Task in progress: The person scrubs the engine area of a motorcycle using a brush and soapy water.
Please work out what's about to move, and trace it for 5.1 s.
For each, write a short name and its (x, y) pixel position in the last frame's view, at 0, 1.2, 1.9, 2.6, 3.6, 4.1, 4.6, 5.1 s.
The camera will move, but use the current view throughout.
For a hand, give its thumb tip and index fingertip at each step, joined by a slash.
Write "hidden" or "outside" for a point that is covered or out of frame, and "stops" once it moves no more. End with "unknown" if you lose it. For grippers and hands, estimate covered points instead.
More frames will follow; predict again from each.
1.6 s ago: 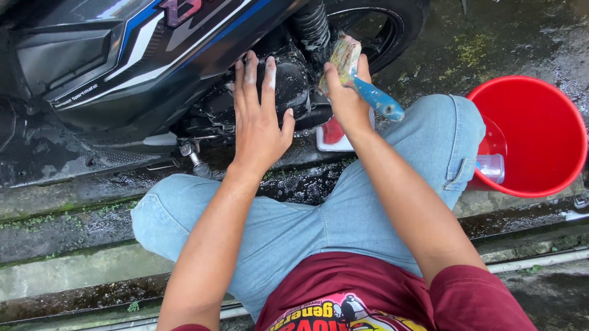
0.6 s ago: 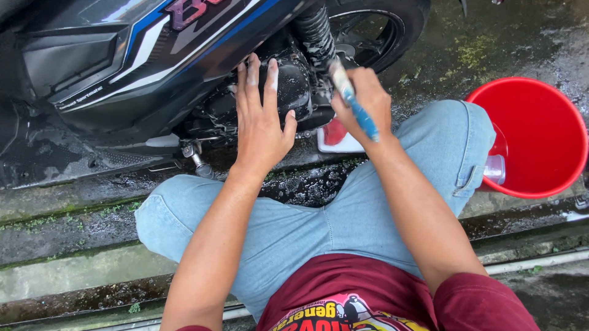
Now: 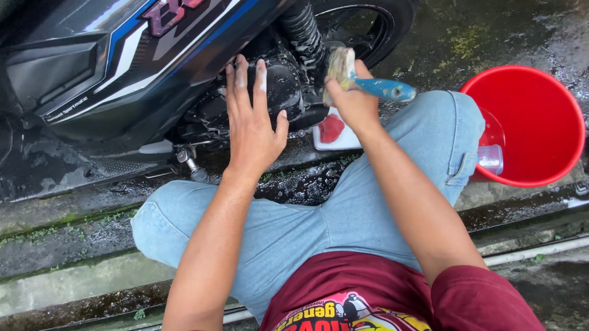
paintbrush with blue handle: (359, 83) (365, 77) (365, 79) (365, 78) (378, 60) (375, 49) (381, 41) (382, 30)
right hand: (332, 81)/(339, 66) (334, 77)/(341, 68) (322, 78)/(331, 81) (322, 74)/(331, 82) (340, 57)/(346, 62) (341, 55)/(341, 62) (340, 40)/(352, 21) (339, 39)/(346, 10)

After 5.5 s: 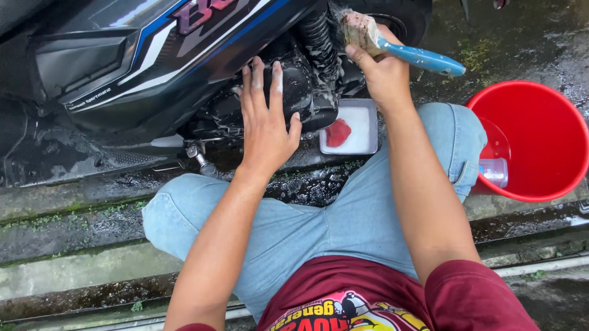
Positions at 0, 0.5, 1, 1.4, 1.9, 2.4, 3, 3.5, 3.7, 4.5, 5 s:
paintbrush with blue handle: (390, 47) (357, 69) (341, 80) (360, 66) (341, 88) (364, 70) (378, 80) (360, 66) (362, 57) (343, 86) (343, 84)
left hand: (297, 116)/(275, 66) (297, 116)/(274, 65) (297, 117)/(273, 67) (303, 107)/(279, 55) (302, 110)/(286, 54) (333, 128)/(324, 86) (335, 129)/(327, 92) (333, 136)/(327, 99) stops
right hand: (350, 52)/(357, 27) (331, 52)/(340, 27) (316, 64)/(319, 40) (329, 60)/(337, 29) (325, 80)/(325, 61) (332, 69)/(345, 55) (344, 78)/(350, 79) (338, 72)/(346, 72) (345, 64)/(353, 64) (339, 95)/(343, 85) (344, 101)/(350, 85)

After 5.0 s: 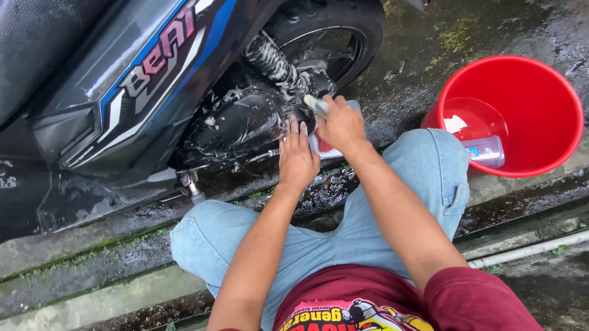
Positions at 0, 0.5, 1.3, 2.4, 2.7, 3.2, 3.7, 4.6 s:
paintbrush with blue handle: (318, 106) (332, 100) (328, 98) (325, 101) stops
left hand: (313, 155)/(302, 125) (314, 155)/(302, 125) (315, 156)/(303, 126) (316, 155)/(303, 126) (316, 156)/(304, 126) (315, 156)/(303, 126) (316, 153)/(308, 132) (323, 118)/(317, 119)
right hand: (321, 121)/(325, 105) (318, 113)/(331, 105) (316, 119)/(329, 117) (318, 119)/(329, 115) (319, 122)/(330, 116) (320, 120)/(331, 112) (316, 118)/(326, 111) (322, 119)/(329, 105)

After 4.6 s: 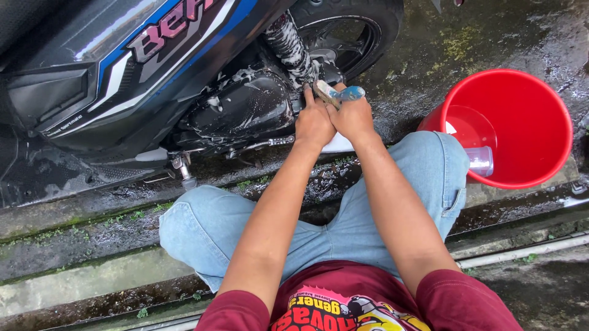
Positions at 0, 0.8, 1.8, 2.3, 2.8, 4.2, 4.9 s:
paintbrush with blue handle: (335, 94) (339, 93) (324, 98) (324, 97) (323, 100) (326, 98) (323, 94)
left hand: (329, 107)/(321, 108) (322, 128)/(317, 109) (312, 140)/(306, 120) (313, 140)/(305, 121) (314, 141)/(305, 122) (313, 142)/(307, 124) (312, 140)/(308, 128)
right hand: (328, 108)/(335, 94) (333, 105)/(336, 91) (315, 112)/(319, 99) (318, 109)/(321, 95) (324, 107)/(322, 93) (313, 106)/(316, 91) (303, 99)/(307, 83)

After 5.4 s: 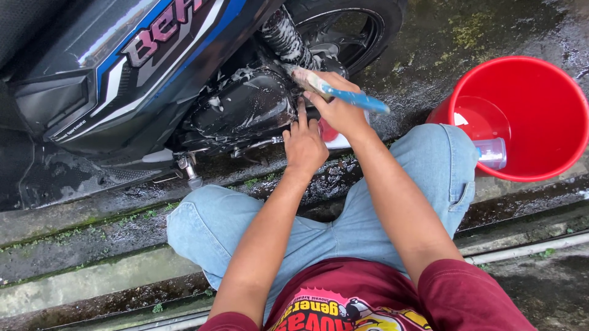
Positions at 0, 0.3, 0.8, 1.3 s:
paintbrush with blue handle: (331, 90) (336, 94) (328, 106) (337, 97)
right hand: (306, 94)/(308, 78) (309, 99)/(311, 84) (320, 113)/(313, 98) (337, 108)/(334, 95)

